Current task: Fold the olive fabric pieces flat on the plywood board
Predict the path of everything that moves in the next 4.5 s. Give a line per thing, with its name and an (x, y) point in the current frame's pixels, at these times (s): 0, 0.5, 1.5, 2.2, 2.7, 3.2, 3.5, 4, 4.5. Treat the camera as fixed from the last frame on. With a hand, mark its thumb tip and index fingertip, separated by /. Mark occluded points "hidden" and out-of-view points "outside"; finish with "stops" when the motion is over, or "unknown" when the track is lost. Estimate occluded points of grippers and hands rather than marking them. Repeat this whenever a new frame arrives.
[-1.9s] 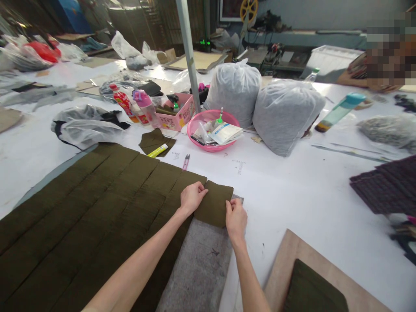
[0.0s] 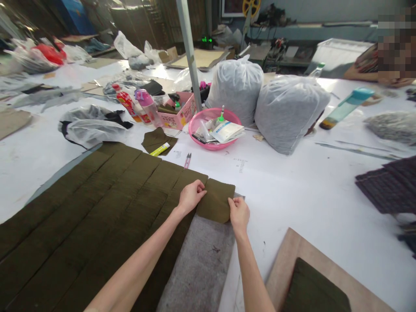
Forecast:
left hand: (205, 192)/(203, 189) (213, 196)/(216, 187) (225, 213)/(223, 189) (218, 216)/(219, 197) (204, 175)/(207, 173) (208, 173)/(204, 177) (210, 175)/(210, 174) (214, 203)/(216, 199) (213, 204)/(216, 199)
right hand: (231, 198)/(230, 204) (231, 198)/(230, 204) (223, 211)/(222, 197) (220, 211)/(224, 198) (221, 210)/(224, 198) (221, 210)/(224, 198) (222, 211)/(223, 198) (223, 212)/(223, 202) (243, 208)/(239, 205)

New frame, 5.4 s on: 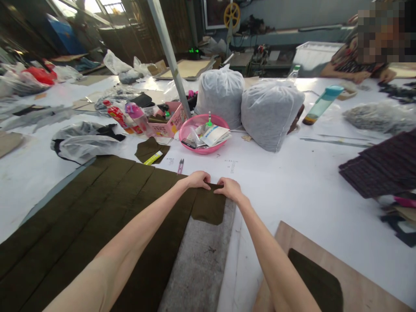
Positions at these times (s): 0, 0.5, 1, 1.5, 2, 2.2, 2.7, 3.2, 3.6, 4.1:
left hand: (210, 190)/(207, 185) (207, 191)/(205, 188) (206, 191)/(202, 190) (206, 192)/(202, 191) (203, 190)/(201, 188) (203, 190)/(203, 186) (203, 190)/(203, 184) (202, 204)/(204, 200) (201, 214)/(205, 210) (201, 223)/(204, 220)
right hand: (215, 192)/(217, 187) (219, 193)/(222, 196) (218, 198)/(218, 196) (218, 200)/(218, 196) (221, 204)/(223, 197) (221, 204)/(223, 197) (221, 204)/(223, 195) (218, 208)/(215, 202) (215, 220)/(212, 217) (216, 225)/(213, 223)

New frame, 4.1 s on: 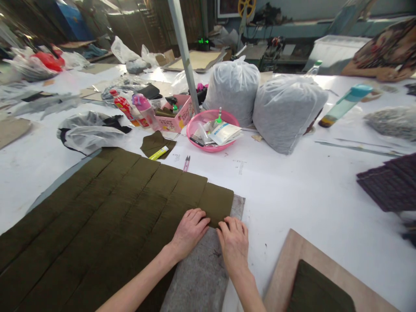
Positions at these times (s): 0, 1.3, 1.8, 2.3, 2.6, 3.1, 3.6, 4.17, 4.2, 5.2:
left hand: (207, 226)/(211, 222) outside outside outside outside outside outside outside outside outside
right hand: (224, 229)/(220, 227) outside outside outside outside outside outside outside outside outside

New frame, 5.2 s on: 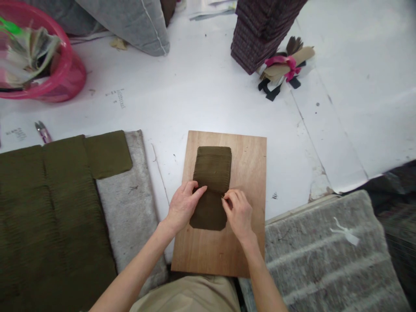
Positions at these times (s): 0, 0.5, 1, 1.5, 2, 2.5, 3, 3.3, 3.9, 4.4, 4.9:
left hand: (198, 195)/(205, 188) (201, 198)/(201, 199) (200, 210)/(196, 215) (197, 212)/(191, 221) (193, 208)/(184, 212) (197, 195)/(196, 193) (196, 192)/(196, 189) (196, 192)/(195, 190) (198, 192)/(195, 193) stops
right hand: (226, 198)/(225, 201) (226, 197)/(227, 190) (225, 196)/(227, 187) (224, 196)/(226, 187) (225, 195)/(226, 187) (225, 192)/(225, 186) (224, 191)/(225, 187) (223, 191)/(224, 191) (224, 192)/(226, 194) (224, 190)/(227, 195) (225, 189)/(226, 186)

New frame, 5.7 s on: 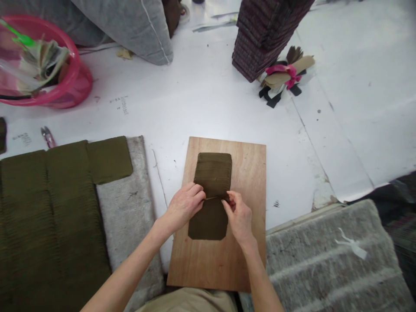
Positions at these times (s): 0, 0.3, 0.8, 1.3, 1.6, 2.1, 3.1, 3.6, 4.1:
left hand: (203, 199)/(203, 201) (202, 204)/(199, 200) (198, 211)/(196, 217) (196, 211)/(188, 212) (194, 205)/(190, 206) (194, 202)/(195, 198) (193, 196)/(195, 192) (192, 189)/(194, 185) (195, 189)/(197, 182)
right hand: (225, 200)/(227, 194) (225, 199)/(228, 189) (224, 198)/(228, 188) (225, 198)/(229, 189) (220, 211)/(217, 204) (223, 206)/(222, 197) (226, 187)/(225, 183) (224, 187)/(224, 189) (222, 191)/(227, 183)

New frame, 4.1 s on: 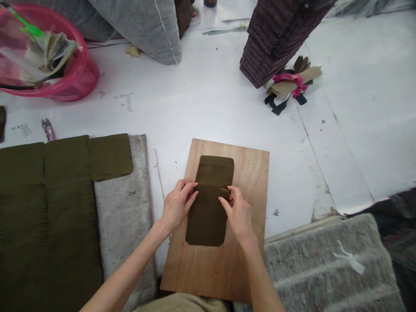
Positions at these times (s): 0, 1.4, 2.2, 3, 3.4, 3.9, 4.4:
olive fabric pocket pieces: (208, 216) (207, 216) (207, 216) (182, 217) (115, 194) (109, 182) (112, 180)
left hand: (195, 192)/(198, 186) (195, 191)/(198, 184) (199, 198)/(197, 195) (167, 206)/(163, 212) (97, 185)/(97, 192) (89, 169)/(93, 175) (92, 168)/(93, 175)
right hand: (223, 196)/(228, 188) (221, 195)/(223, 187) (221, 208)/(225, 208) (190, 207)/(194, 207) (127, 179)/(139, 184) (115, 161)/(127, 167) (123, 157)/(130, 164)

